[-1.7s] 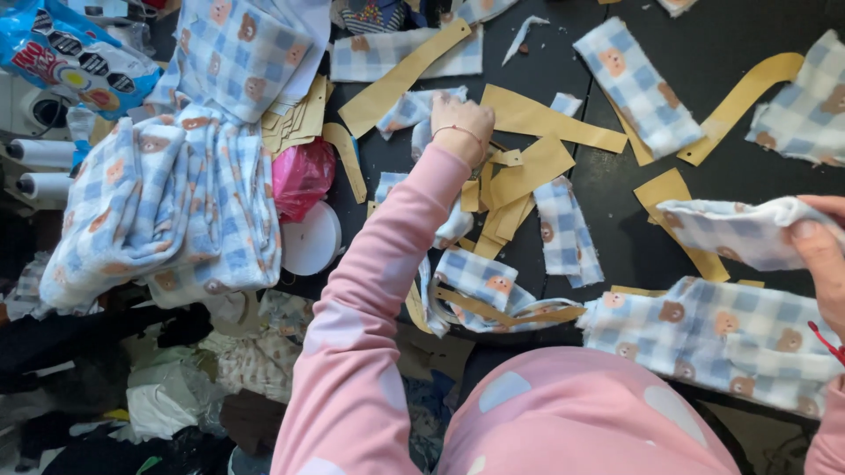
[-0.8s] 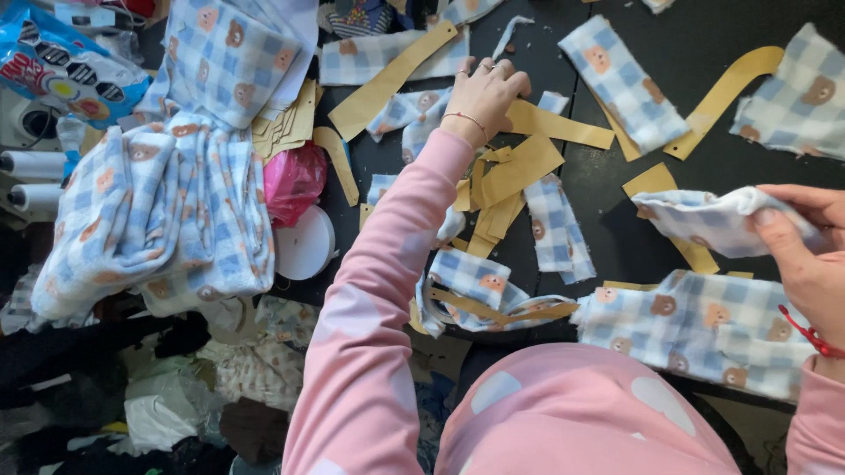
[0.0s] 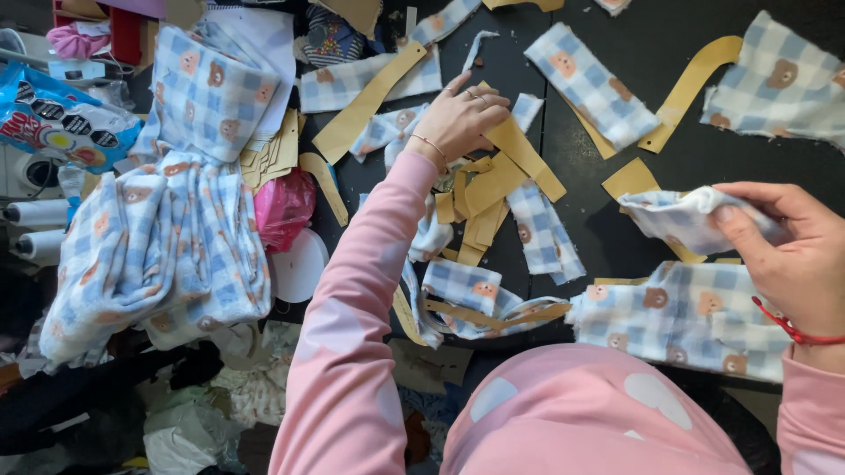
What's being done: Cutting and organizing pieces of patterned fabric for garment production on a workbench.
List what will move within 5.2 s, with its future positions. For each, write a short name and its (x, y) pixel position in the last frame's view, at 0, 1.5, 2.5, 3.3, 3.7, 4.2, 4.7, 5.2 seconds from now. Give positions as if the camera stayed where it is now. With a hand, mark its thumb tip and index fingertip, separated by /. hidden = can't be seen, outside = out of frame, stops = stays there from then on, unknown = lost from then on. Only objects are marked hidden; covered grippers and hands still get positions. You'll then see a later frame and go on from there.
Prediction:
folded bear-print fabric band: (693, 218) (684, 229) (677, 232) (681, 233) (684, 231) (600, 120) (532, 136) (505, 123)
folded tapered paper template: (518, 145) (549, 128) (505, 131) (462, 113) (467, 112) (525, 137) (500, 133) (477, 129)
rectangular bear-print fabric piece: (591, 86) (591, 86) (591, 86) (591, 86) (591, 86) (591, 86) (584, 76) (747, 79)
left hand: (490, 144)/(502, 116) (515, 129)/(516, 132) (494, 114)/(491, 112) (414, 84)/(416, 88) (423, 81)/(420, 87) (503, 132)/(507, 113) (498, 98)/(507, 92) (598, 160)/(624, 120)
right hand: (718, 210)/(724, 199) (709, 222)/(713, 203) (700, 233)/(702, 212) (712, 232)/(712, 213) (716, 232)/(718, 213) (613, 143)/(610, 120) (622, 136)/(624, 107) (807, 61)/(802, 44)

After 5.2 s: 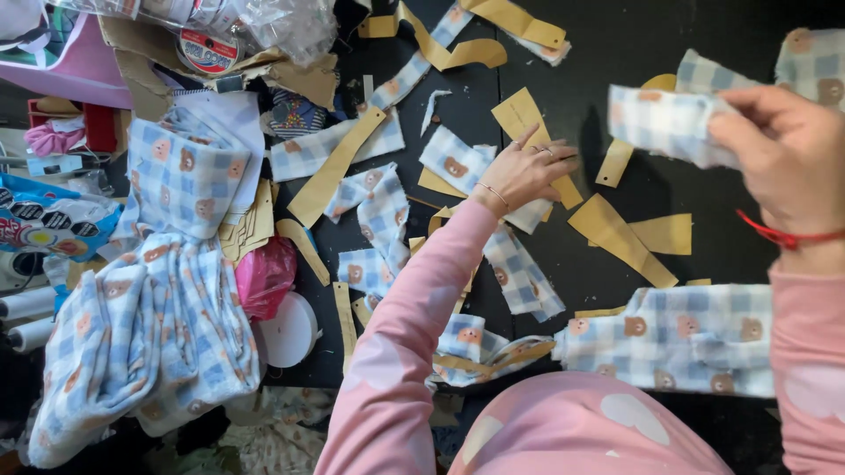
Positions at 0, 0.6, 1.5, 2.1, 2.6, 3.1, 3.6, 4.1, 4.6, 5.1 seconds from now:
rectangular bear-print fabric piece: (673, 125) (770, 360) (738, 325) hidden hidden hidden hidden hidden hidden hidden
long bear-print fabric panel stack: (673, 338) (819, 344) (804, 328) (767, 352) (781, 322) outside outside hidden hidden hidden
left hand: (557, 202)/(574, 164) (612, 340)/(603, 323) (591, 352)/(573, 330) (625, 381)/(595, 352) (808, 403)/(783, 344) (753, 362)/(739, 335) (708, 389)/(695, 363) (592, 369)/(573, 348) (384, 365)/(365, 351) (233, 177)/(192, 153)
right hand: (715, 118)/(710, 100) outside outside (790, 388)/(823, 378) outside outside outside outside (609, 299)/(615, 290) (597, 276)/(600, 267)

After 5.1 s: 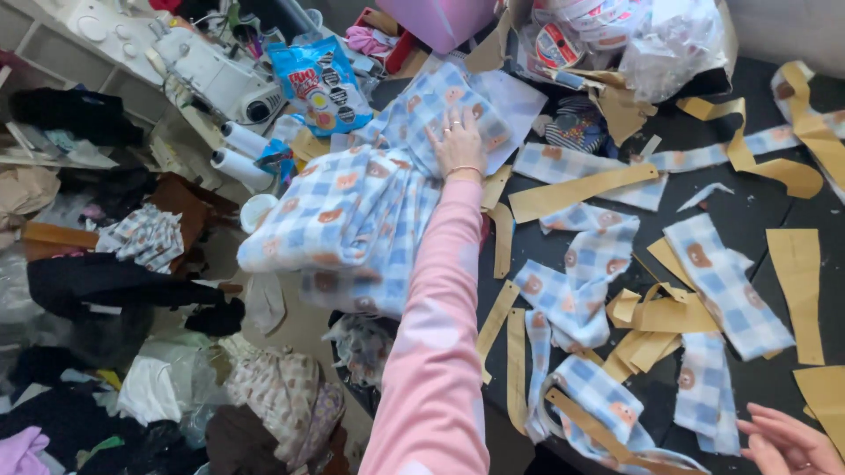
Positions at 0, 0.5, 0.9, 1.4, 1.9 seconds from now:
bear-print fabric panel set: (442, 116) (491, 109) (736, 415) outside outside
left hand: (475, 140)/(466, 104) (482, 147)/(465, 121) outside/(680, 424) outside outside/(732, 463)
right hand: (757, 431)/(766, 423) (642, 329)/(597, 319) (768, 445)/(742, 369) outside outside

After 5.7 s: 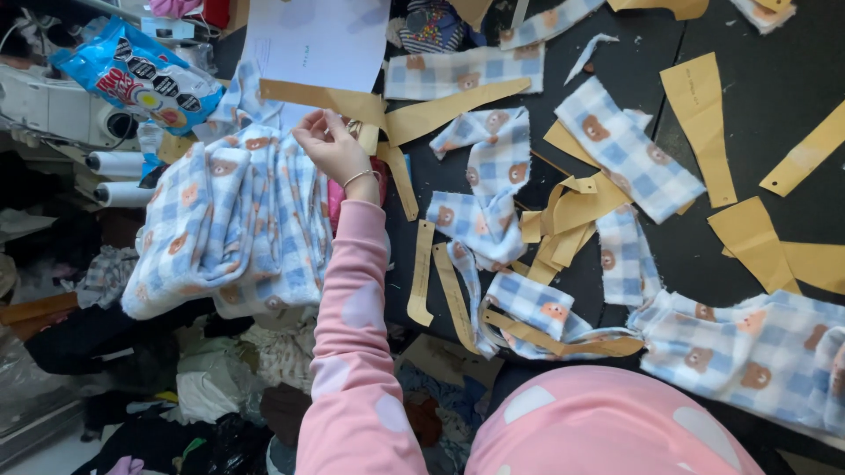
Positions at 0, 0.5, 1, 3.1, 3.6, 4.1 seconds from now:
long tapered paper template: (389, 116) (387, 118) (431, 110) stops
left hand: (329, 109)/(322, 113) (303, 127)/(297, 130) (497, 127)/(497, 126) (684, 418)/(677, 400) (595, 423)/(574, 420) (555, 398)/(541, 398)

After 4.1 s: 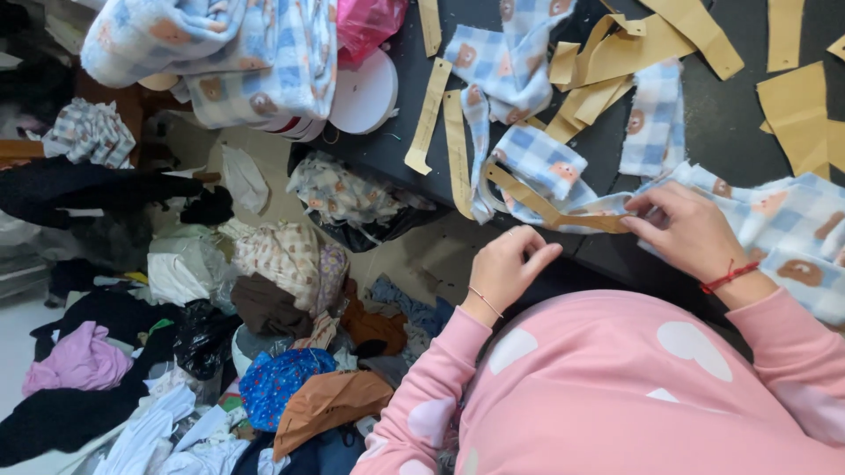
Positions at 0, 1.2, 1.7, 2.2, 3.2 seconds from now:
bear-print fabric panel set: (779, 237) (779, 237) (779, 237) outside outside
narrow curved paper template: (554, 215) (629, 125) stops
narrow bear-print fabric strip: (478, 152) (672, 230) hidden hidden hidden
left hand: (554, 249)/(538, 252) (661, 232)/(670, 236) (676, 271)/(677, 253) (638, 247)/(622, 235) outside
right hand: (628, 222)/(633, 210) (756, 199)/(665, 180) outside outside outside

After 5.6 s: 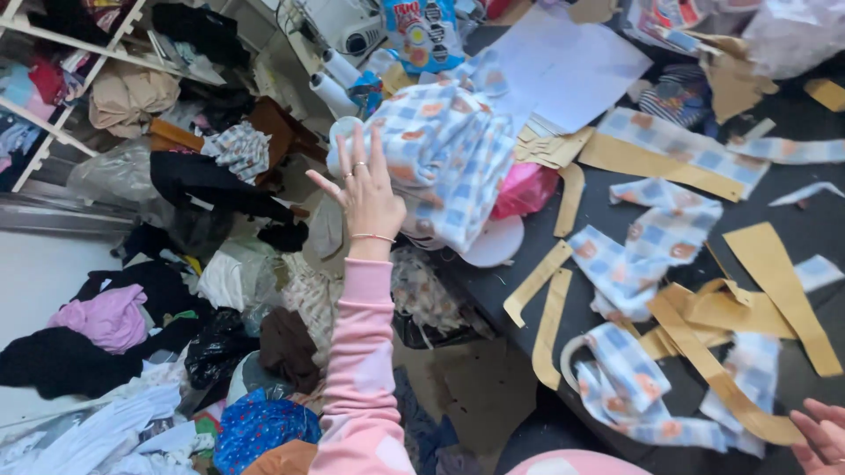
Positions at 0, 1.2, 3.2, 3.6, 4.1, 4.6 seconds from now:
long bear-print fabric strip: (626, 369) (626, 369) (634, 398) (613, 362) (603, 384) (615, 374)
left hand: (387, 187)/(384, 135) outside/(771, 432) (634, 371)/(636, 360) (567, 309)/(569, 305) (532, 324)/(540, 317) (614, 365)/(609, 333)

